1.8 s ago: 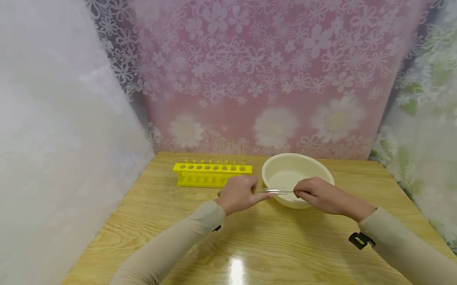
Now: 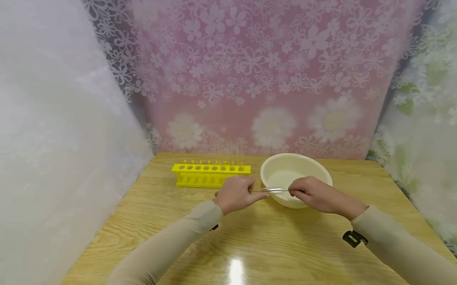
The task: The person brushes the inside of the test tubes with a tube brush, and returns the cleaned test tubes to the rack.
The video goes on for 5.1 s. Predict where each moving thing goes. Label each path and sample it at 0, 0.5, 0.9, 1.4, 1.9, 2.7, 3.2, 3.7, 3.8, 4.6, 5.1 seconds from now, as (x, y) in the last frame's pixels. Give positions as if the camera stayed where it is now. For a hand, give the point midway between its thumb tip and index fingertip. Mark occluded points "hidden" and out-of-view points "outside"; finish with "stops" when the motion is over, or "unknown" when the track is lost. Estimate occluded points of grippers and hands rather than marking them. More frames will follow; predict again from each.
wire tube brush with tan bristles: (260, 191) (279, 185) (306, 184) (330, 179) (333, 179) (332, 184) (332, 186) (332, 186) (332, 186) (324, 184) (322, 184)
clear glass test tube: (251, 192) (240, 188) (238, 190) (236, 186) (249, 178) (256, 173) (257, 173) (254, 175) (251, 174) (231, 161) (203, 152)
left hand: (263, 196) (251, 194) (246, 192) (253, 187) (262, 181) (267, 176) (267, 175) (268, 177) (268, 177) (236, 164) (217, 157)
right hand: (293, 195) (318, 187) (352, 182) (379, 178) (380, 178) (377, 180) (378, 180) (378, 180) (378, 180) (369, 179) (366, 180)

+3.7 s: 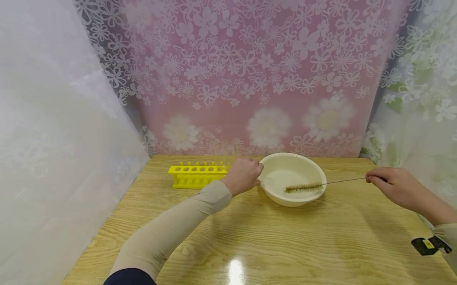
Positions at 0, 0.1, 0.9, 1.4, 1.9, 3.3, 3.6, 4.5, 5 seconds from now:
wire tube brush with tan bristles: (326, 184) (325, 184) (318, 182) (316, 182) (316, 182) (315, 182) (313, 179) (310, 182) (311, 184)
clear glass test tube: (250, 174) (247, 174) (226, 161) (199, 153) (168, 143) (168, 156) stops
left hand: (263, 176) (263, 176) (231, 165) (212, 157) (183, 144) (182, 160) (182, 161) (208, 167) (223, 160)
right hand: (369, 177) (369, 177) (361, 176) (358, 177) (357, 177) (354, 175) (349, 174) (344, 179) (346, 182)

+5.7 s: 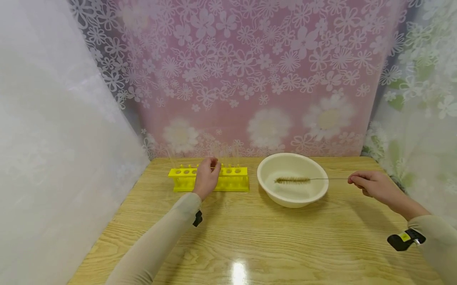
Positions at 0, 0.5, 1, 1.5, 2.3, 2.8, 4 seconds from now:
wire tube brush with tan bristles: (313, 179) (316, 179) (317, 177) (320, 174) (320, 171) (318, 173) (315, 176)
clear glass test tube: (214, 155) (214, 148) (212, 142) (239, 166) (246, 180) stops
left hand: (225, 162) (224, 153) (221, 144) (246, 168) (256, 182) stops
right hand: (353, 178) (356, 178) (359, 176) stops

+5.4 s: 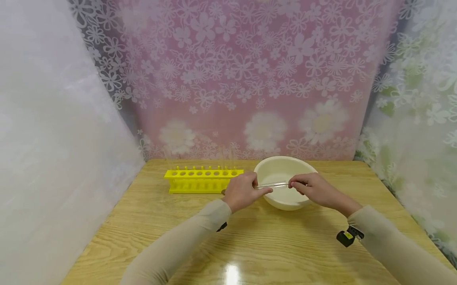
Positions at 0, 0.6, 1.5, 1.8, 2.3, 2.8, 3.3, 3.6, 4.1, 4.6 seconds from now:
right hand: (294, 186) (297, 183) (298, 187) (300, 188) (301, 191) (299, 190) (303, 192) (304, 192) (298, 189) (298, 191)

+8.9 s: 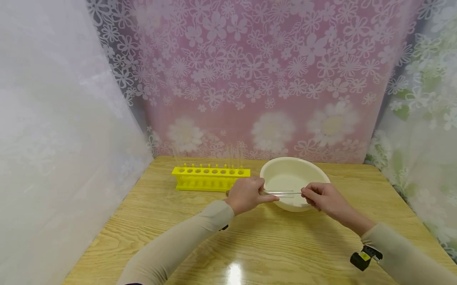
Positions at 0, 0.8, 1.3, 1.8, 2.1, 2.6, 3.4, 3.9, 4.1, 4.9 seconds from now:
wire tube brush with tan bristles: (268, 193) (269, 192) (268, 195) (284, 189) (293, 190) (304, 190) (263, 191) (268, 193) (288, 189) (278, 191)
clear glass test tube: (261, 193) (262, 192) (259, 194) (249, 190) (248, 191) (247, 192) (255, 192) (255, 193) (243, 190) (254, 192)
left hand: (273, 197) (273, 196) (272, 199) (263, 195) (259, 195) (258, 196) (268, 196) (264, 196) (254, 193) (266, 197)
right hand: (305, 195) (308, 197) (307, 199) (325, 194) (338, 192) (347, 190) (299, 194) (307, 195) (328, 188) (318, 191)

